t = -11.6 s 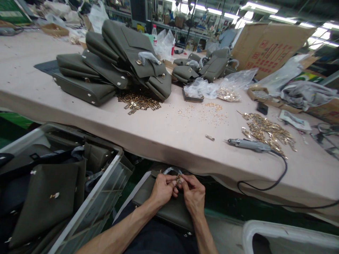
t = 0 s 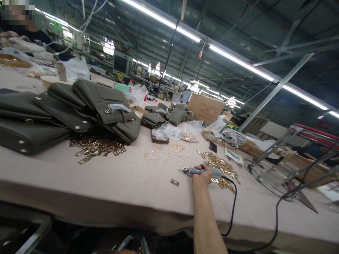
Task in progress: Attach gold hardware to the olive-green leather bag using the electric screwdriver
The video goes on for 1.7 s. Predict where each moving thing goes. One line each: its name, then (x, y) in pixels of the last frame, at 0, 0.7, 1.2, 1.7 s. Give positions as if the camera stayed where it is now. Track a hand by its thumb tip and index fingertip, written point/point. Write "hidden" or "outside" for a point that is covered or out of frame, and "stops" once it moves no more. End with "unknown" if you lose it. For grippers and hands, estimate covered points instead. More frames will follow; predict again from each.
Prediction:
grey electric screwdriver: (202, 172) (203, 172) (213, 210) (174, 251)
gold metal clasp: hidden hidden (141, 252) outside
right hand: (206, 162)/(205, 167) (206, 163)/(206, 168) (210, 198)/(213, 201) (166, 235)/(168, 233)

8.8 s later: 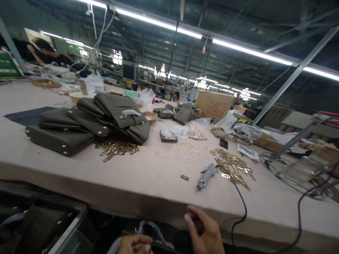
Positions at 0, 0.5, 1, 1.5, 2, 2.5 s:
gold metal clasp: hidden hidden hidden (141, 252) (141, 253) outside

